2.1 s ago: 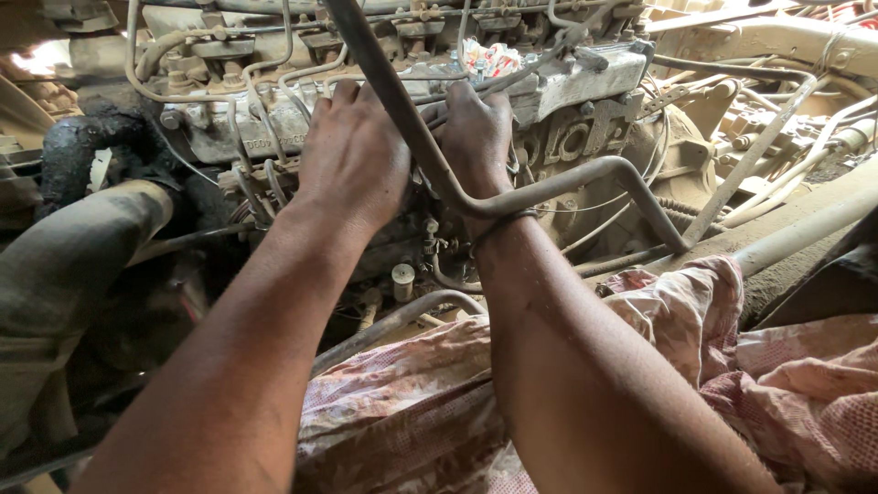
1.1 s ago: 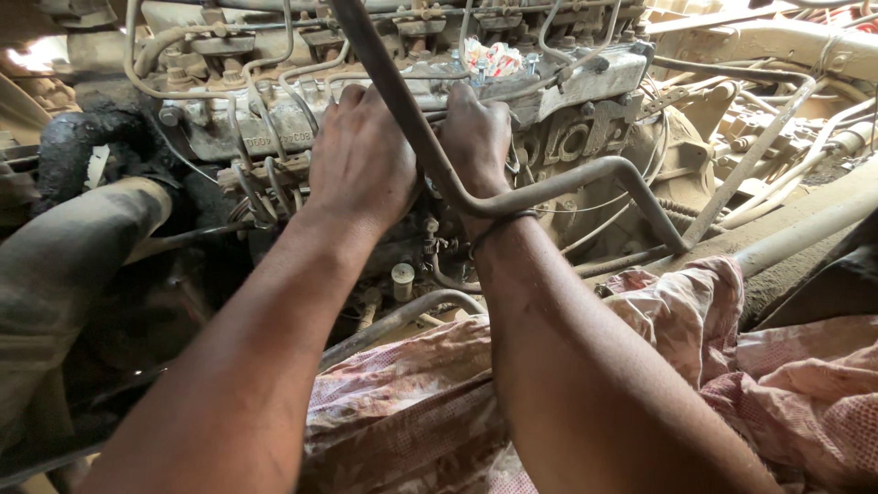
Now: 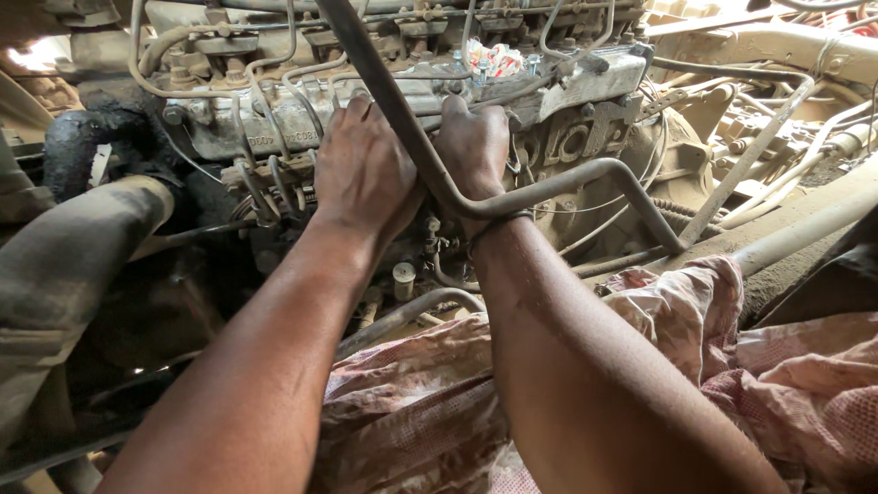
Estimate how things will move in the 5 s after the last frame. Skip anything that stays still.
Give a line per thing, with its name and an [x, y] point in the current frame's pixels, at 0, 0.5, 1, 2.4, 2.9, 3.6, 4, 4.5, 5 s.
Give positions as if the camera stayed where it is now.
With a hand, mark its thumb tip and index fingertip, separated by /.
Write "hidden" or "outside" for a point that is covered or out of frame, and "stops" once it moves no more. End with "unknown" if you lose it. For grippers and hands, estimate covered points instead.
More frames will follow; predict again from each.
left hand: [412, 137]/[401, 123] [423, 138]/[398, 118] [436, 169]/[427, 135] [425, 148]/[418, 137] [415, 144]/[421, 148] [408, 107]/[405, 117] [422, 130]/[408, 114] [416, 121]/[413, 123] [416, 107]/[417, 112]
right hand: [453, 100]/[455, 130] [467, 100]/[451, 124] [477, 101]/[452, 113] [484, 86]/[479, 117] [482, 111]/[481, 131] [484, 103]/[466, 118] [484, 104]/[465, 119] [470, 99]/[458, 113] [470, 99]/[469, 104]

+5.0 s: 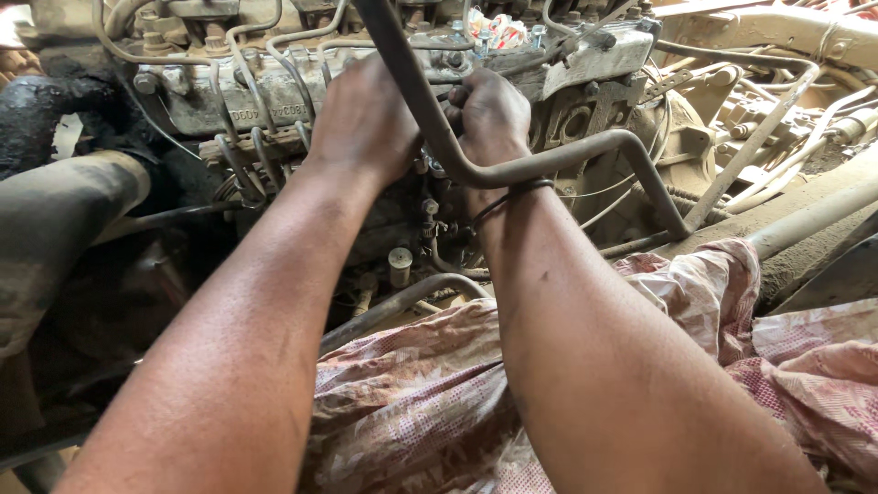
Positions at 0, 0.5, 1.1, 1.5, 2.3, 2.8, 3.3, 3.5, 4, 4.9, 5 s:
pair of thin dark fuel lines: [524, 66] [515, 78] [522, 59] [524, 56] [513, 44] [513, 45] [508, 47] [510, 54] [515, 70] stops
left hand: [413, 86]/[413, 92] [409, 75]/[411, 97] [423, 80]/[414, 71] [429, 78]/[416, 81] [386, 49]/[410, 85] [414, 57]/[408, 49] [426, 90]/[416, 115] [401, 124]/[394, 154] [402, 118]/[398, 128] [402, 125]/[400, 125] [396, 135]/[396, 138]
right hand: [469, 80]/[468, 84] [476, 100]/[460, 104] [454, 72]/[442, 90] [471, 86]/[458, 86] [437, 87]/[427, 96] [440, 95]/[434, 106] [431, 111]/[427, 111] [413, 108]/[417, 107] [463, 80]/[449, 95] [456, 93]/[452, 107] [457, 93]/[452, 107]

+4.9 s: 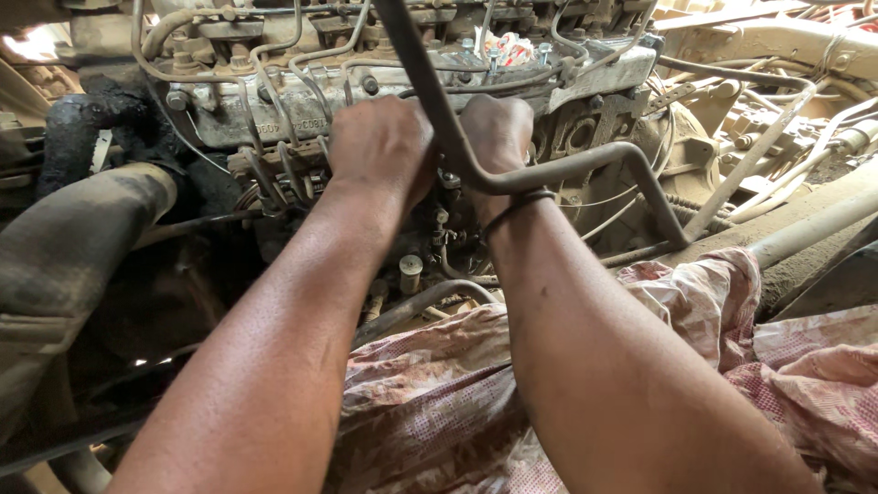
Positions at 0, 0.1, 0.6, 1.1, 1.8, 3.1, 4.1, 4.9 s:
bent metal gear lever rod: [491, 182] [488, 181] [501, 182] [468, 208] stops
left hand: [416, 133]/[414, 133] [410, 143]/[410, 145] [393, 126]/[390, 149] [400, 121]/[401, 136] [390, 133]/[391, 144] [422, 124]/[394, 153] [431, 134]/[405, 147] [409, 122]/[406, 137]
right hand: [468, 101]/[463, 115] [468, 101]/[464, 115] [474, 105]/[470, 116] [478, 105]/[473, 116] [477, 107]/[471, 116] [470, 113]/[466, 121] [472, 114]/[465, 120] [443, 153]/[435, 158]

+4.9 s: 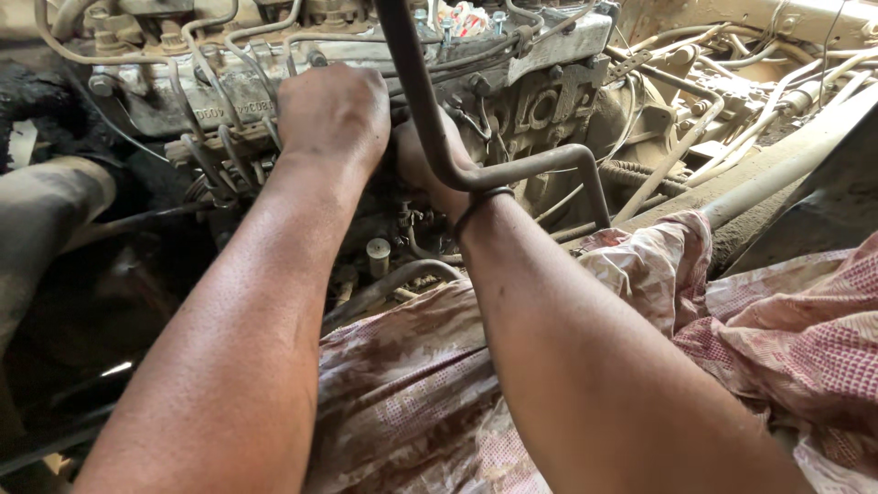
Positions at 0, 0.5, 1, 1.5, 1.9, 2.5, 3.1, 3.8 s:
pair of thin dark fuel lines: [477, 59] [479, 61] [473, 62] [467, 63] [471, 69] [463, 71] [474, 60] [477, 62]
left hand: [360, 99]/[359, 114] [379, 108]/[369, 103] [374, 103]/[366, 106] [376, 109]/[367, 107] [380, 111]/[366, 109] [369, 98]/[362, 104] [418, 76]/[404, 69] [416, 73]/[399, 64]
right hand: [400, 131]/[392, 136] [395, 119]/[405, 124] [390, 133]/[394, 133] [394, 131]/[392, 139] [384, 144]/[396, 142] [381, 142]/[391, 143] [367, 122]/[380, 131] [365, 128]/[382, 139]

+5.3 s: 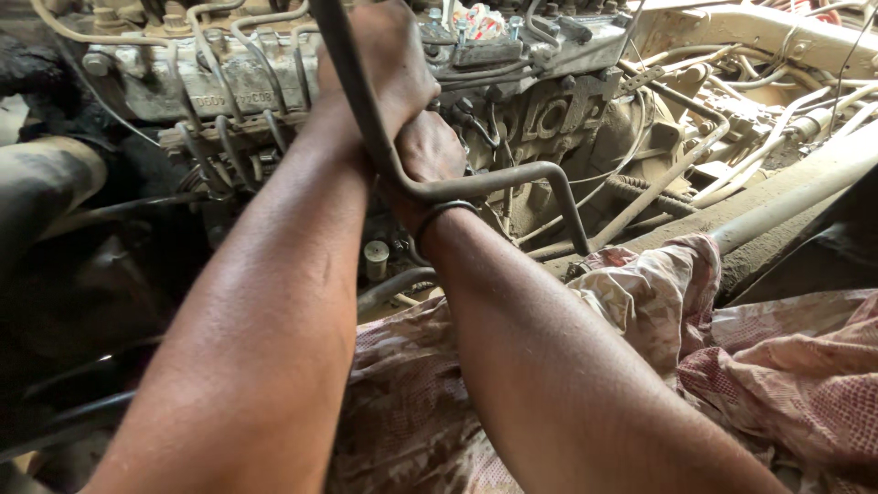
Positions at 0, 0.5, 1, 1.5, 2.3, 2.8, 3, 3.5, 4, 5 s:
pair of thin dark fuel lines: [494, 73] [493, 81] [521, 100] [502, 65] [500, 58] [492, 66] [486, 59] [487, 60] [493, 65] [490, 67]
left hand: [426, 86]/[408, 63] [420, 83]/[400, 56] [432, 84]/[409, 68] [426, 59]/[401, 48] [436, 72]/[400, 52] [406, 77]/[411, 73] [389, 43]/[402, 68] [411, 84]/[399, 73] [406, 70]/[403, 67] [407, 69]/[388, 59]
right hand: [370, 138]/[395, 142] [374, 145]/[392, 141] [381, 134]/[398, 140] [384, 154]/[401, 153] [386, 140]/[401, 149] [391, 136]/[397, 134] [390, 142]/[395, 132] [395, 146]/[397, 139] [368, 130]/[367, 128] [362, 139]/[373, 150]

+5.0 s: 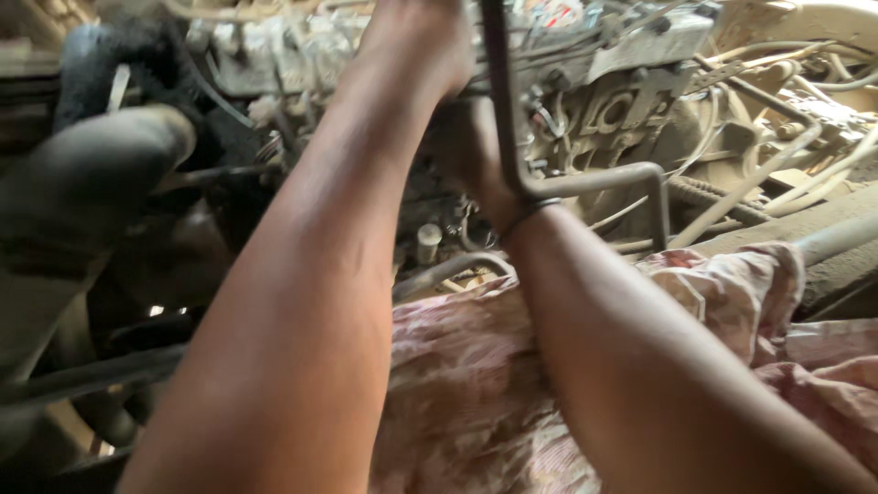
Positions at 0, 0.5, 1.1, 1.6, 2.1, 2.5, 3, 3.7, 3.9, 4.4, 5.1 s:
pair of thin dark fuel lines: [556, 51] [564, 42] [577, 38] [559, 46] [554, 54] [549, 48] [549, 42] [555, 53] [551, 49] [550, 54] [548, 46]
left hand: [470, 49]/[451, 39] [505, 51]/[479, 41] [503, 52]/[490, 61] [485, 61]/[489, 53] [422, 30]/[422, 17] [434, 37]/[433, 31] [438, 50]/[436, 37] [449, 54]/[444, 30] [441, 54]/[440, 31] [415, 61]/[424, 44] [409, 53]/[426, 14]
right hand: [416, 120]/[426, 132] [409, 120]/[417, 129] [408, 130]/[414, 140] [413, 135]/[417, 144] [417, 130]/[414, 140] [443, 140]/[440, 141] [412, 118]/[413, 115] [419, 129]/[420, 133] [409, 124]/[412, 131] [450, 106]/[448, 120] [412, 133]/[410, 127]

